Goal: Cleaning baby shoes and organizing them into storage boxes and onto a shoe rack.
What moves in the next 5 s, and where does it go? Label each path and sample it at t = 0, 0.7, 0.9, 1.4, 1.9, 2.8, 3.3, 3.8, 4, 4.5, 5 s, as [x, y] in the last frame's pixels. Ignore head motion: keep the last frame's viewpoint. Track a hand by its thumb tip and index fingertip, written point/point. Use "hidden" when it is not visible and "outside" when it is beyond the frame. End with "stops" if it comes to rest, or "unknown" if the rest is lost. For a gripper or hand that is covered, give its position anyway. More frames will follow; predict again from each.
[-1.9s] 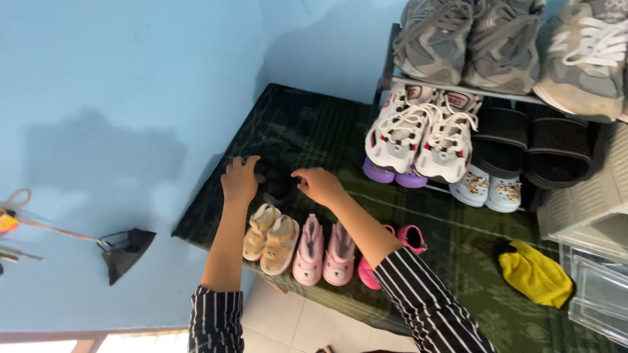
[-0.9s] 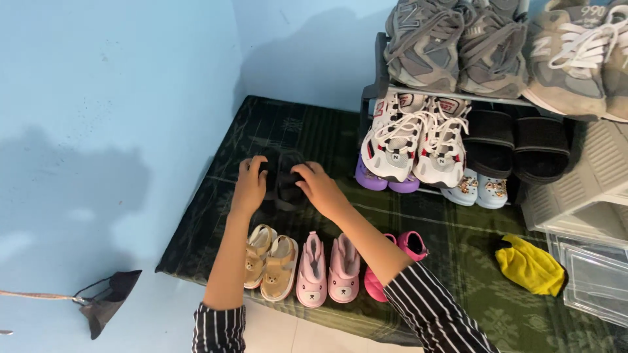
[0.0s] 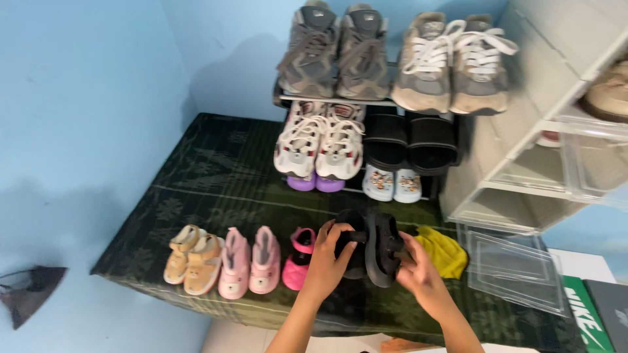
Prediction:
black baby sandal: [382, 248] [606, 290] outside outside [604, 91] [621, 92] outside stops
black baby sandal: [350, 243] [507, 276] [552, 280] [567, 197] [547, 189] [556, 185] [623, 154] outside [614, 92] [563, 81] [568, 85]
left hand: [354, 245]/[349, 229] [526, 280]/[522, 262] [576, 289]/[574, 265] [607, 194]/[604, 172] [579, 187]/[574, 167] [589, 181]/[584, 161] outside outside outside/[627, 106] [594, 138]/[585, 116] [562, 153]/[579, 132]
right hand: [398, 270]/[401, 235] [577, 331]/[601, 311] outside outside [564, 104]/[589, 89] [588, 110]/[599, 95] outside outside outside [580, 95]/[604, 63] [584, 107]/[594, 69]

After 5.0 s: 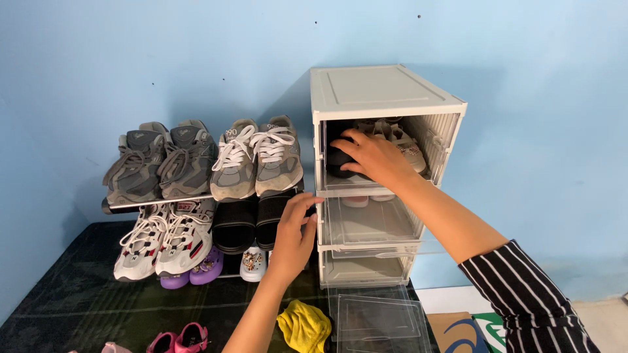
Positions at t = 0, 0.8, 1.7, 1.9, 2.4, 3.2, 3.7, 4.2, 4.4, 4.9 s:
clear plastic shoe box door: [378, 225] [392, 203] [383, 151] [383, 152] [386, 149] [392, 152] [392, 155] [397, 148] stops
left hand: [316, 217]/[320, 198] [341, 210]/[324, 208] [335, 154]/[313, 135] [336, 154]/[316, 134] [330, 154]/[315, 136] [332, 143]/[323, 106] [329, 147]/[319, 111] [309, 269]/[300, 249] [294, 313]/[286, 292] outside/[177, 346]
right hand: [343, 171]/[336, 143] [474, 213]/[476, 219] [438, 145]/[446, 134] [437, 144]/[446, 136] [445, 139]/[461, 122] [327, 125]/[335, 110] [341, 142]/[349, 122] [337, 266]/[338, 251] [307, 306]/[305, 289] [267, 341]/[271, 320]

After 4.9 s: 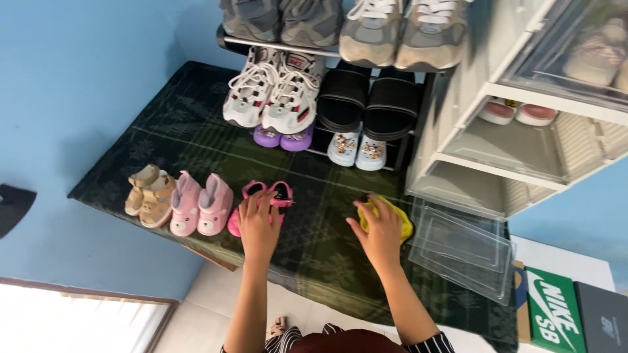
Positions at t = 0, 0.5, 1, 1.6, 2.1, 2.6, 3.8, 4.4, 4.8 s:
yellow cleaning cloth: [390, 219] [379, 206] [372, 202] [373, 201] [330, 206] [335, 209] [343, 203] [336, 207] [342, 210]
hot pink baby sandal: [277, 204] [268, 201] [300, 194] [328, 188] stops
left hand: [275, 206]/[274, 192] [269, 231]/[265, 204] [303, 225]/[296, 200] [328, 218]/[326, 189] [326, 218]/[325, 189] [324, 218]/[326, 188] [323, 213]/[323, 187] stops
right hand: [349, 219]/[359, 202] [356, 205]/[371, 195] [359, 204]/[368, 193] [364, 204]/[370, 195] [320, 214]/[325, 186] [329, 217]/[321, 195] [337, 213]/[338, 191] [333, 217]/[330, 198] [339, 214]/[338, 196]

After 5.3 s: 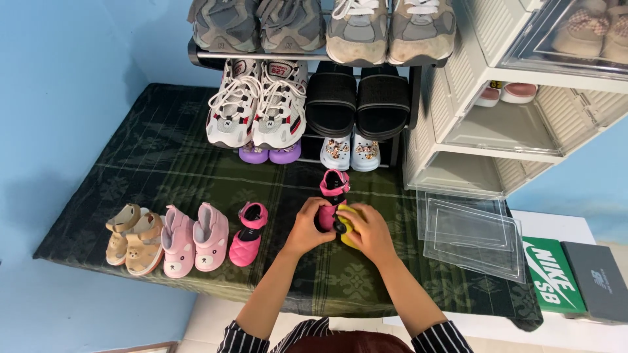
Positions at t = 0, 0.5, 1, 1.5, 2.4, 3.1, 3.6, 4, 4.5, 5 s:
yellow cleaning cloth: [346, 225] [348, 225] [347, 222] [350, 219] [370, 218] [372, 211] [371, 210] [372, 208] [363, 217] [368, 212]
hot pink baby sandal: [331, 200] [329, 200] [331, 199] [338, 201] [343, 205] [341, 202] [338, 203] stops
left hand: [334, 230]/[329, 204] [333, 224]/[322, 196] [333, 222]/[316, 204] [328, 220]/[323, 195] [324, 218]/[327, 199] [322, 214]/[323, 195] [321, 215]/[322, 197] [322, 215]/[320, 197] [332, 227]/[322, 192] [330, 222]/[325, 198]
right hand: [349, 231]/[341, 212] [346, 225]/[341, 208] [345, 223]/[341, 204] [352, 220]/[349, 201] [372, 206]/[377, 191] [369, 198]/[376, 186] [373, 196]/[377, 185] [373, 194]/[379, 189] [365, 199]/[366, 186] [374, 194]/[372, 185]

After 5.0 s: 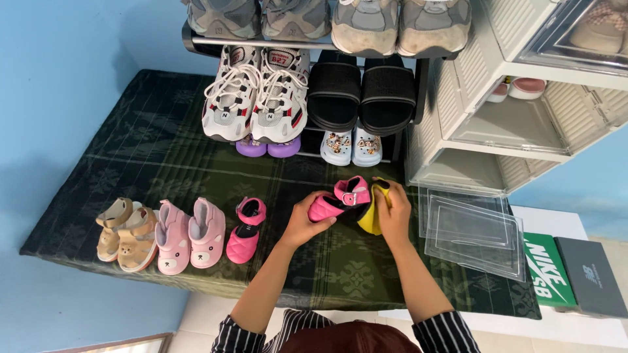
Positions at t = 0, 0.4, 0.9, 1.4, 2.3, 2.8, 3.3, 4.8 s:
yellow cleaning cloth: [373, 210] [371, 209] [368, 204] [345, 214] [364, 201] [380, 202] [354, 212] [348, 210]
left hand: [334, 220]/[328, 195] [328, 218]/[329, 195] [319, 198]/[334, 199] [323, 202]/[330, 195] [336, 222]/[330, 200] [330, 220]/[321, 189] [328, 219]/[325, 193] [320, 213]/[329, 198]
right hand: [379, 192]/[377, 182] [381, 192]/[384, 180] [374, 203]/[370, 189] [345, 222]/[335, 212] [366, 210]/[355, 198] [387, 200]/[380, 183] [354, 217]/[351, 205] [350, 211]/[341, 195]

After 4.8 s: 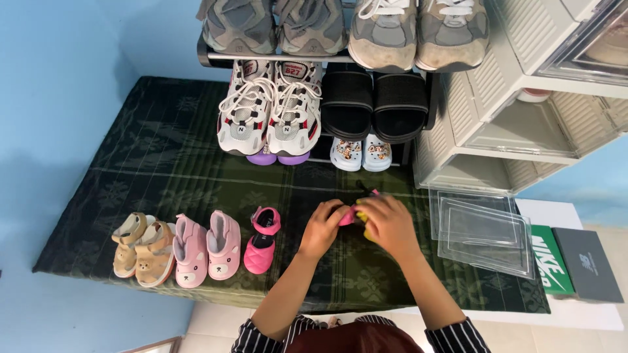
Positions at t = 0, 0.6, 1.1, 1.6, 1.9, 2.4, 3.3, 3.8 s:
yellow cleaning cloth: [367, 220] [388, 216] [388, 220] [384, 222] [383, 208] [362, 203] [358, 234] [369, 226]
hot pink baby sandal: [354, 211] [358, 211] [358, 213] [345, 206] [339, 214] [342, 218] [333, 217] [356, 207]
left hand: [336, 221]/[346, 207] [337, 223]/[346, 209] [343, 224]/[344, 205] [340, 215]/[324, 192] [328, 206]/[328, 186] [324, 204]/[334, 189] [315, 200]/[321, 195] [354, 228]/[350, 219]
right hand: [368, 221]/[359, 205] [394, 207]/[380, 192] [394, 207]/[386, 193] [391, 210]/[386, 196] [386, 210]/[381, 194] [363, 205]/[353, 188] [341, 252]/[346, 221] [354, 234]/[362, 211]

